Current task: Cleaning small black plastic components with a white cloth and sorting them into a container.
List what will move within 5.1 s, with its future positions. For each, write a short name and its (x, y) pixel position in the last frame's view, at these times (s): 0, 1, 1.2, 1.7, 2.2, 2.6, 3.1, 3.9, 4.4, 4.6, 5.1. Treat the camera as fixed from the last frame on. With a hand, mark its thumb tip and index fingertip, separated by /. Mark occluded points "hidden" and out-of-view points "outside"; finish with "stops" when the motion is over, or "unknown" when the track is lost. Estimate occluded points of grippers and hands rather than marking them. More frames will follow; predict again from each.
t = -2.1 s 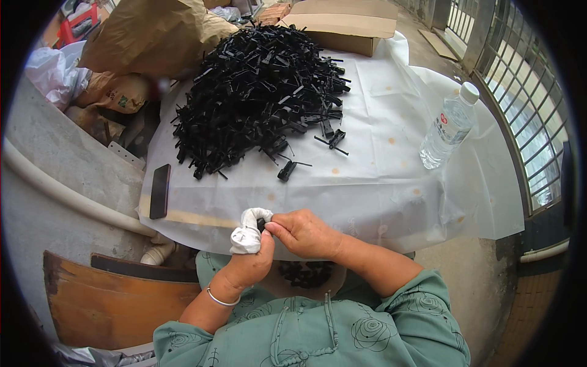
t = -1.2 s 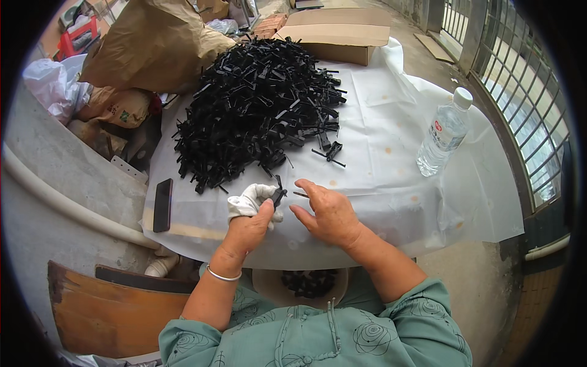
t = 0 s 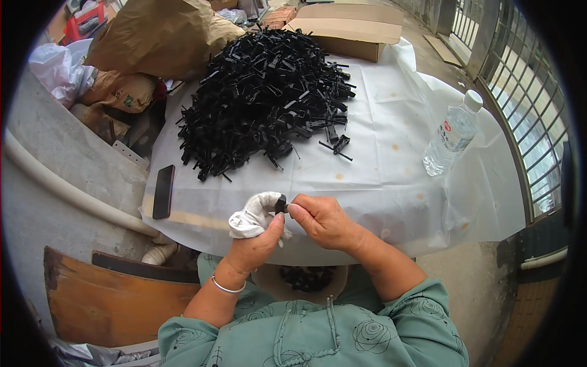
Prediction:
small thin metal trimming tool: hidden hidden hidden hidden (287, 216) hidden hidden (292, 212) (295, 209) (296, 207) (299, 204)
black plastic clip: (281, 206) (275, 219) (269, 214) (283, 243) hidden hidden hidden hidden hidden hidden hidden
black plastic clip: hidden hidden hidden hidden (253, 176) (272, 192) (280, 204) (273, 211) (275, 217) (283, 240) hidden
left hand: (284, 219)/(282, 202) (277, 225)/(285, 207) (276, 222)/(279, 204) (276, 240)/(275, 217) (256, 180)/(252, 164) (274, 194)/(267, 178) (283, 218)/(281, 198) (276, 216)/(280, 194) (280, 224)/(281, 206) (288, 246)/(283, 217) (264, 185)/(256, 173)
right hand: (289, 209)/(297, 216) (282, 217)/(287, 214) (282, 217)/(290, 223) (290, 233)/(305, 240) (289, 219)/(301, 224) (280, 226)/(288, 221) (286, 210)/(294, 219) (286, 217)/(288, 211) (283, 219)/(291, 224) (293, 231)/(304, 236) (292, 213)/(304, 215)

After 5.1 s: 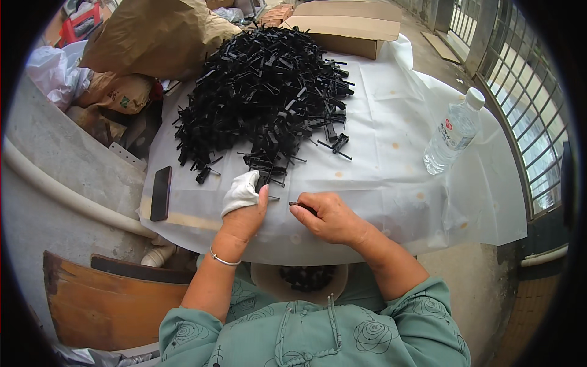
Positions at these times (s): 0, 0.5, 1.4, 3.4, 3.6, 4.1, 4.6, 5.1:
black plastic clip: (262, 182) (293, 206) (281, 211) hidden hidden hidden hidden hidden
black plastic clip: hidden (261, 188) (261, 188) (265, 197) (270, 201) (265, 206) (291, 223) (282, 217)
left hand: (263, 185)/(255, 173) (261, 217)/(250, 196) (283, 225)/(280, 205) (262, 206)/(257, 193) (267, 210)/(263, 196) (276, 214)/(261, 194) (292, 231)/(289, 211) (283, 227)/(279, 207)
right hand: (292, 214)/(304, 216) (297, 200)/(297, 194) (286, 215)/(294, 222) (293, 210)/(302, 208) (293, 210)/(300, 210) (285, 223)/(298, 221) (285, 218)/(297, 219) (285, 219)/(295, 226)

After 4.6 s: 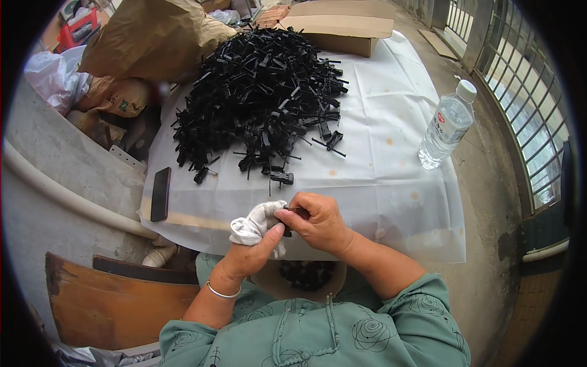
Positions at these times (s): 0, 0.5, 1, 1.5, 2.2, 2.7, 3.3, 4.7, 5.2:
black plastic clip: (285, 220) (277, 214) (273, 216) (262, 214) (263, 219) (259, 226) hidden hidden hidden
black plastic clip: (283, 177) (283, 177) (283, 177) (283, 177) (283, 177) (283, 177) (266, 226) (268, 217) (258, 218)
left hand: (286, 228)/(283, 209) (278, 225)/(274, 205) (274, 227)/(272, 210) (272, 222)/(261, 201) (270, 226)/(271, 206) (267, 235)/(267, 216) (254, 212)/(262, 209) (272, 226)/(268, 208) (267, 224)/(258, 201)
right hand: (279, 215)/(291, 217) (279, 216)/(290, 223) (275, 219)/(283, 229) (284, 216)/(281, 212) (277, 223)/(285, 227) (269, 226)/(276, 229) (286, 221)/(270, 208) (274, 220)/(282, 228) (275, 220)/(275, 222)

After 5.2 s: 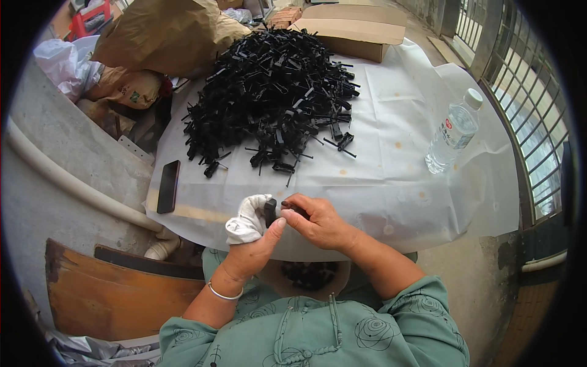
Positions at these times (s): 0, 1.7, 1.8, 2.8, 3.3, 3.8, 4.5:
black plastic clip: (283, 167) (279, 189) (277, 191) (281, 206) (276, 214) (260, 204) (270, 213)
left hand: (278, 218)/(270, 196) (268, 208)/(262, 190) (268, 205)/(262, 188) (282, 217)/(280, 196) (278, 221)/(274, 201) (264, 209)/(263, 188) (276, 221)/(277, 204)
right hand: (285, 215)/(285, 217) (296, 195)/(297, 192) (295, 198)/(297, 196) (287, 210)/(293, 216) (279, 211)/(286, 221) (293, 217)/(289, 209) (285, 218)/(293, 221)

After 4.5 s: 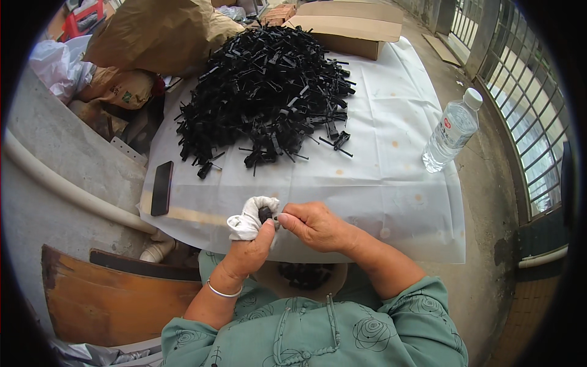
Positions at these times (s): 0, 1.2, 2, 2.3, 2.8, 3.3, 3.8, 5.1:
small thin metal trimming tool: hidden (280, 224) hidden hidden hidden hidden hidden (296, 263)
black plastic clip: hidden hidden hidden hidden (289, 257) (299, 282) (302, 287) (268, 254)
left hand: (271, 222)/(272, 205) (292, 107)/(281, 78) (283, 128)/(286, 109) (289, 165)/(288, 143) (281, 279)/(291, 276) (290, 271)/(294, 257) (293, 287)/(304, 272) (274, 263)/(270, 243)
right hand: (280, 219)/(289, 222) (283, 225)/(294, 227) (344, 169)/(342, 180) (320, 177)/(326, 166) (305, 258)/(312, 258) (305, 322)/(311, 309) (303, 283)/(315, 276) (296, 271)/(295, 262)

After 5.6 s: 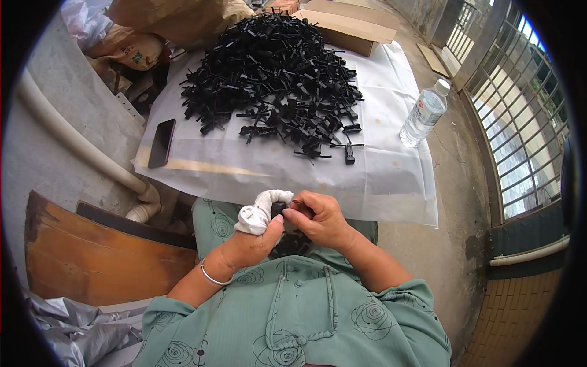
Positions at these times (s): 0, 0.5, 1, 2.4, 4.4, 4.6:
black plastic clip: hidden hidden hidden (313, 166) (310, 159) (286, 196)
left hand: (280, 219)/(288, 199) (281, 222)/(287, 198) (279, 217)/(285, 198) (290, 192)/(292, 175) (270, 174)/(280, 175) (279, 182)/(290, 182)
right hand: (287, 213)/(293, 210) (282, 214)/(290, 219) (283, 211)/(289, 218) (294, 189)/(297, 199) (314, 168)/(319, 153) (303, 198)/(293, 181)

